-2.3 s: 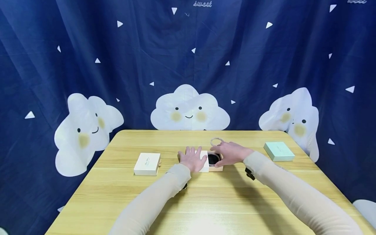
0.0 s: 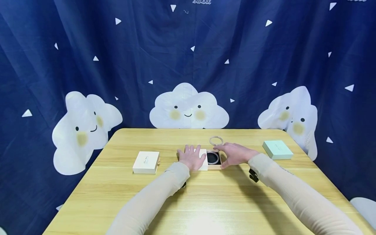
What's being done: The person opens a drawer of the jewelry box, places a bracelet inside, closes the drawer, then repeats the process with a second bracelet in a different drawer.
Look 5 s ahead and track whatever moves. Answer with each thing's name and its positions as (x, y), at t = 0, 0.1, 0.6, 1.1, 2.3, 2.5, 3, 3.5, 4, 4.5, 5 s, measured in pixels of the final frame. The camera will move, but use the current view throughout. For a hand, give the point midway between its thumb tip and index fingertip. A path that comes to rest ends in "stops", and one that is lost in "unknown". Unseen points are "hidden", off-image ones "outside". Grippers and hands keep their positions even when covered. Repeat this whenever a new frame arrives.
right hand: (216, 159) (216, 159) (216, 158) (216, 158) (213, 158) (213, 158) (211, 158) (209, 158) (207, 158) stops

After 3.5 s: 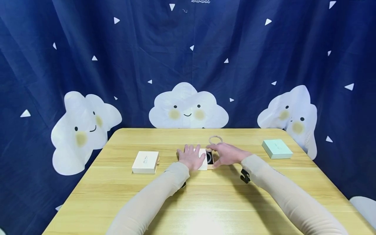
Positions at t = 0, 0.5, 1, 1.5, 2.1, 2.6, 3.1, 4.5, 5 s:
left hand: (201, 149) (201, 149) (201, 149) (202, 149) (202, 149) (202, 149) (201, 149) (197, 154) (195, 160)

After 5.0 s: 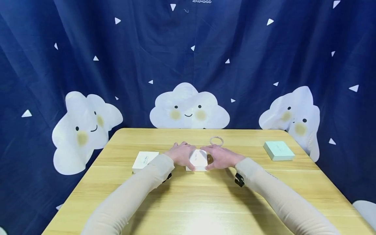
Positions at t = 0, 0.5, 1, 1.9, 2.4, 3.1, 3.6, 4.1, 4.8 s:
white jewelry box with pink drawer: (197, 160) (197, 160) (192, 160) (181, 162) (177, 163) (174, 163) stops
left hand: (195, 161) (195, 159) (190, 159) (179, 160) (174, 162) (171, 163) (175, 160) (181, 154) (184, 155)
right hand: (201, 159) (201, 159) (197, 158) (186, 161) (181, 162) (177, 164) (179, 164) (189, 165) (199, 162)

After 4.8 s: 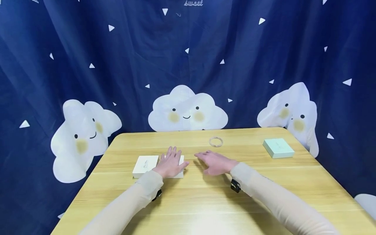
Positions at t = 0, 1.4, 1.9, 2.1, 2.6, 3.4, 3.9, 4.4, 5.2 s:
right hand: (198, 164) (222, 155) (235, 149) (240, 148) (252, 147) (265, 147) (271, 147) (276, 147) (277, 147)

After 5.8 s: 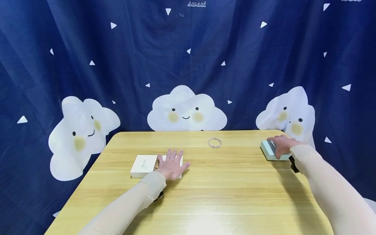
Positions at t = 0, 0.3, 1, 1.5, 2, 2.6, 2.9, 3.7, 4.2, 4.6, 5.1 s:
mint green jewelry box: (274, 150) (273, 150) (268, 150) (261, 151) (253, 153) (245, 155) (239, 156) (230, 159) (222, 161) (216, 162) (210, 162)
right hand: (273, 149) (272, 148) (265, 149) (257, 150) (250, 152) (242, 154) (237, 156) (226, 159) (217, 160) (212, 162) (206, 162)

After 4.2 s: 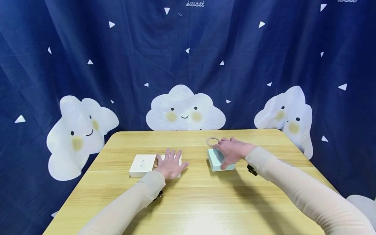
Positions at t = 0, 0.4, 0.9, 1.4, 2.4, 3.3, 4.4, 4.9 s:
mint green jewelry box: (220, 159) (215, 160) (209, 160) (205, 162) (198, 165) stops
right hand: (216, 159) (211, 161) (205, 161) (201, 163) (193, 165) (192, 166) (195, 164) (204, 164)

